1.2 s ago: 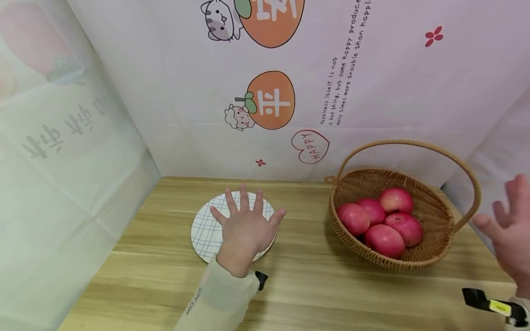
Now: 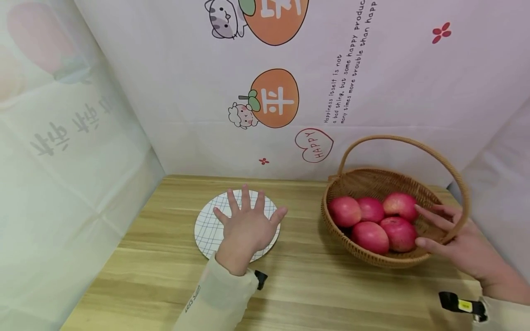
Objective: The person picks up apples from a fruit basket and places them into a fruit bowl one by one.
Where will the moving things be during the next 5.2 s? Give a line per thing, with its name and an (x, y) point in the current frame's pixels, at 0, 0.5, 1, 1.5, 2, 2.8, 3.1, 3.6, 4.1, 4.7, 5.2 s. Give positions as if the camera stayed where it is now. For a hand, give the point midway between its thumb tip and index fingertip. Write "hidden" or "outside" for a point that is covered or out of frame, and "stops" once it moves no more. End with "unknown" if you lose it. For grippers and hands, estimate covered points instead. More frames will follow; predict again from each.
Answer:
wicker basket with handle: (387, 213) (380, 213) (369, 211) (359, 210) stops
red apple: (370, 237) (370, 237) (370, 237) (370, 237) (370, 237) (370, 237) (370, 237) (346, 232) stops
right hand: (423, 222) (419, 224) (408, 220) (397, 220) stops

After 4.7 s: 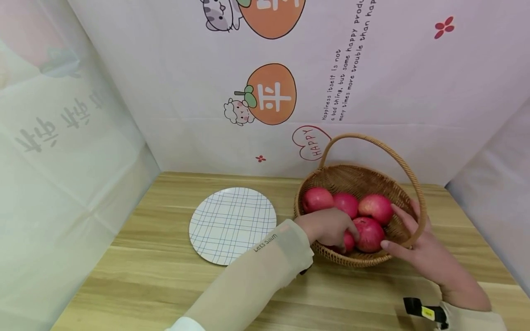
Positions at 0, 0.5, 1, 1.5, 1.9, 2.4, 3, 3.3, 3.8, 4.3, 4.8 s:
red apple: (342, 239) (346, 239) (348, 233) (343, 222) (311, 209) (254, 202) (227, 197) (227, 197) (231, 198) (232, 196) (229, 193)
left hand: (359, 247) (363, 244) (365, 232) (355, 217) (317, 204) (261, 200) (235, 192) (236, 191) (242, 194) (241, 193) (236, 193)

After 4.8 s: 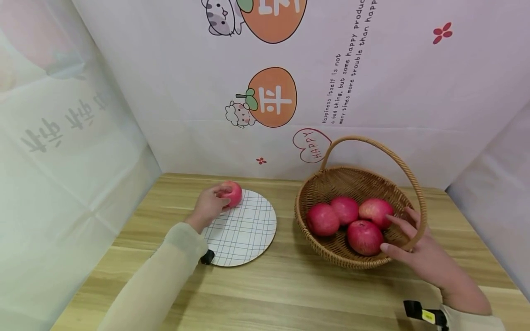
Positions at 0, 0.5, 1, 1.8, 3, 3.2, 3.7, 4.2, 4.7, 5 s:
left hand: (237, 195) (234, 192) (231, 182) (289, 180) (347, 215) (348, 218) (348, 219) (347, 223) (344, 226) (343, 230)

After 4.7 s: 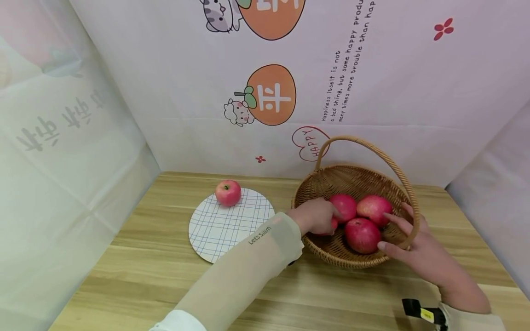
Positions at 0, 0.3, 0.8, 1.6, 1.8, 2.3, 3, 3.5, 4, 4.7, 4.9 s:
red apple: (327, 222) (328, 224) (331, 225) (342, 219) (352, 215) (345, 208) (315, 210) (267, 230) (218, 233) (205, 221) (205, 219)
left hand: (344, 224) (342, 228) (345, 230) (360, 220) (364, 213) (355, 207) (320, 213) (274, 227) (226, 228) (214, 217) (214, 216)

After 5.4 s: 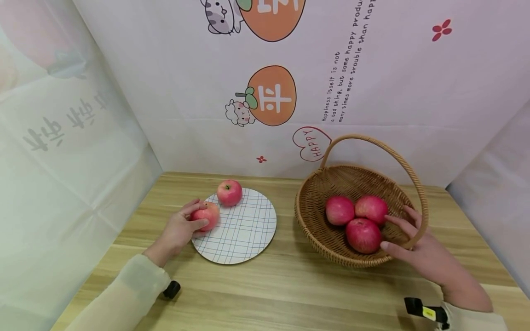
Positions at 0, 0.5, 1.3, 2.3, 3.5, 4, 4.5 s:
left hand: (213, 213) (214, 212) (213, 209) (211, 212) (211, 211) (231, 211) (290, 218)

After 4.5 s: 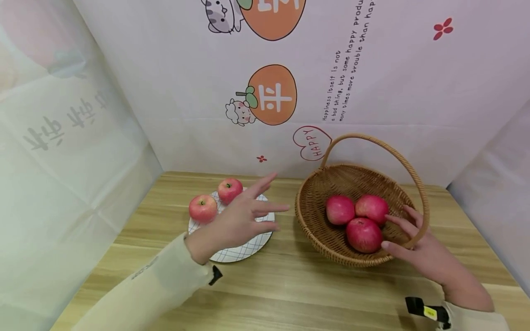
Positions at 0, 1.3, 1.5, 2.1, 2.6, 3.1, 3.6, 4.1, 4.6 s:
red apple: (364, 234) (364, 234) (368, 239) hidden hidden (353, 244) (345, 240) (342, 241) (347, 240)
left hand: (290, 218) (381, 247) (379, 248) (373, 248) (376, 247) (370, 249) (359, 247) (357, 244) (362, 242)

